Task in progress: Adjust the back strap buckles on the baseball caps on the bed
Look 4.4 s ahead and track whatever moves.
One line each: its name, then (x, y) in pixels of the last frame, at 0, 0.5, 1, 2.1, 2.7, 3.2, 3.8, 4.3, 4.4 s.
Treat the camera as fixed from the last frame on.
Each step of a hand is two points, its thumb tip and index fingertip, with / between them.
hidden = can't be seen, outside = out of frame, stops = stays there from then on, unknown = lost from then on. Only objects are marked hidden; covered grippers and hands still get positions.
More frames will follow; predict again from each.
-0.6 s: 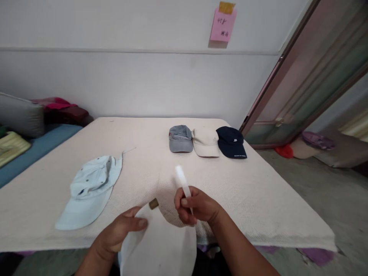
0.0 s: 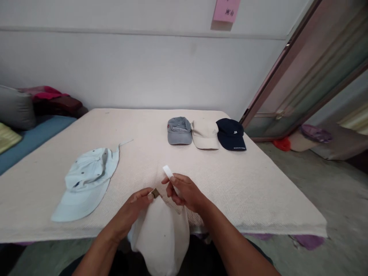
white CK logo baseball cap: (160, 236) (163, 241) (163, 239) (162, 239) (162, 243) stops
left hand: (155, 195)/(159, 194) (155, 203)/(161, 199) (156, 201)/(160, 199) (157, 196)/(158, 196) (155, 200)/(157, 197) (153, 201)/(154, 195) stops
right hand: (171, 177)/(165, 183) (174, 175)/(169, 183) (171, 176)/(164, 185) (170, 180)/(168, 188) (164, 195)/(165, 202) (164, 198)/(166, 206) stops

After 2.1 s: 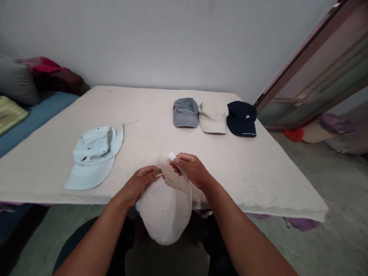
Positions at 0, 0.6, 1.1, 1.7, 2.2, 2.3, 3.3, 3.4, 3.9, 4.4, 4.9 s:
left hand: (161, 173)/(162, 174) (160, 177)/(161, 175) (157, 177)/(158, 173) (157, 178)/(159, 174) (157, 178)/(159, 175) (156, 178)/(158, 175) (161, 183)/(161, 186) (163, 184)/(161, 189) (159, 181)/(161, 179) (160, 178)/(157, 175) (163, 182)/(155, 180)
right hand: (175, 159)/(173, 167) (168, 172)/(169, 179) (168, 175)/(170, 182) (168, 176)/(169, 183) (167, 177)/(168, 183) (167, 176)/(167, 181) (166, 184)/(167, 188) (166, 187)/(167, 190) (170, 179)/(168, 177) (169, 177)/(166, 177) (168, 179)/(170, 182)

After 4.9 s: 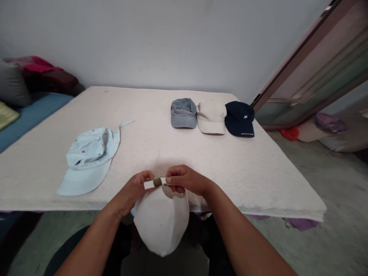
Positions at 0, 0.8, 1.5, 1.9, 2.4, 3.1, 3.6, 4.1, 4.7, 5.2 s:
white CK logo baseball cap: (162, 220) (163, 218) (165, 218) (165, 218) (165, 220) (164, 221) (165, 211) (179, 196) (158, 164) (215, 144)
left hand: (161, 186)/(153, 184) (155, 178)/(154, 185) (159, 183)/(155, 187) (160, 180)/(158, 182) (161, 182)/(164, 186) (160, 185)/(162, 185) (150, 174)/(153, 173) (155, 175)/(160, 170) (122, 143)/(126, 132) (168, 152)/(172, 148)
right hand: (166, 183)/(168, 186) (163, 181)/(167, 186) (163, 188)/(163, 182) (163, 189)/(162, 183) (165, 187)/(160, 181) (166, 186)/(162, 180) (175, 171)/(173, 169) (195, 150)/(194, 155) (192, 171)/(180, 161) (257, 153)/(251, 143)

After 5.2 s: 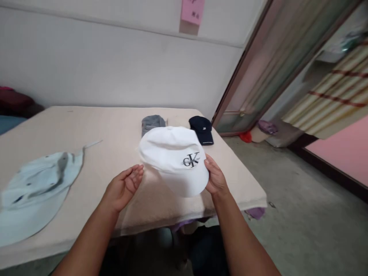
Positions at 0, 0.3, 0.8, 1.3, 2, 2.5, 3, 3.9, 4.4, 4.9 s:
white CK logo baseball cap: (174, 157) (217, 161) (221, 169) stops
pale blue Polo baseball cap: (37, 192) (37, 192) (37, 192) (37, 192) (37, 192) (94, 185) (141, 191) (131, 217) (119, 233) (129, 236)
left hand: (133, 170)/(136, 165) (139, 175)/(141, 171) (138, 177)/(139, 175) (78, 196)/(72, 195) (14, 235)/(8, 236) (88, 220)/(84, 217) (124, 237)/(131, 225) (93, 220)/(105, 207) (90, 224)/(100, 209) (119, 210)/(127, 203)
right hand: (205, 161)/(202, 153) (239, 167)/(237, 163) (245, 173)/(246, 169) (139, 195)/(135, 196) (103, 223)/(95, 225) (118, 185)/(112, 191) (160, 161)/(148, 161) (153, 183)/(143, 177) (149, 194)/(142, 191) (156, 172)/(151, 175)

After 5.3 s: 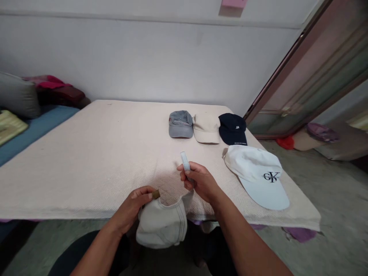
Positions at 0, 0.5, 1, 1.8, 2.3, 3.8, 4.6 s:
pale blue Polo baseball cap: (162, 224) (158, 225) (156, 228) (156, 228) (157, 228) (156, 229) (155, 231)
left hand: (155, 195)/(157, 192) (154, 196)/(154, 196) (152, 197)/(155, 193) (151, 197)/(153, 195) (151, 199)/(151, 197) (156, 202)/(158, 202) (156, 203)/(158, 202)
right hand: (185, 172)/(179, 169) (159, 201)/(160, 200) (164, 186)/(163, 193) (166, 194)/(169, 197) (163, 197)/(167, 200) (163, 199)/(166, 202) (164, 202)/(166, 204)

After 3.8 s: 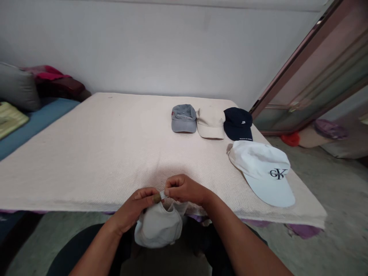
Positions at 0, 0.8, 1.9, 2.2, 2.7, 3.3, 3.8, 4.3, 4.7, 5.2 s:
right hand: (167, 195)/(169, 197) (167, 197)/(169, 199) (164, 197)/(163, 197) (164, 198)/(163, 197) (165, 197)/(162, 193) (167, 188)/(166, 189) (167, 194)/(168, 192) (167, 196)/(167, 195) (165, 192)/(167, 192) (165, 192)/(167, 192)

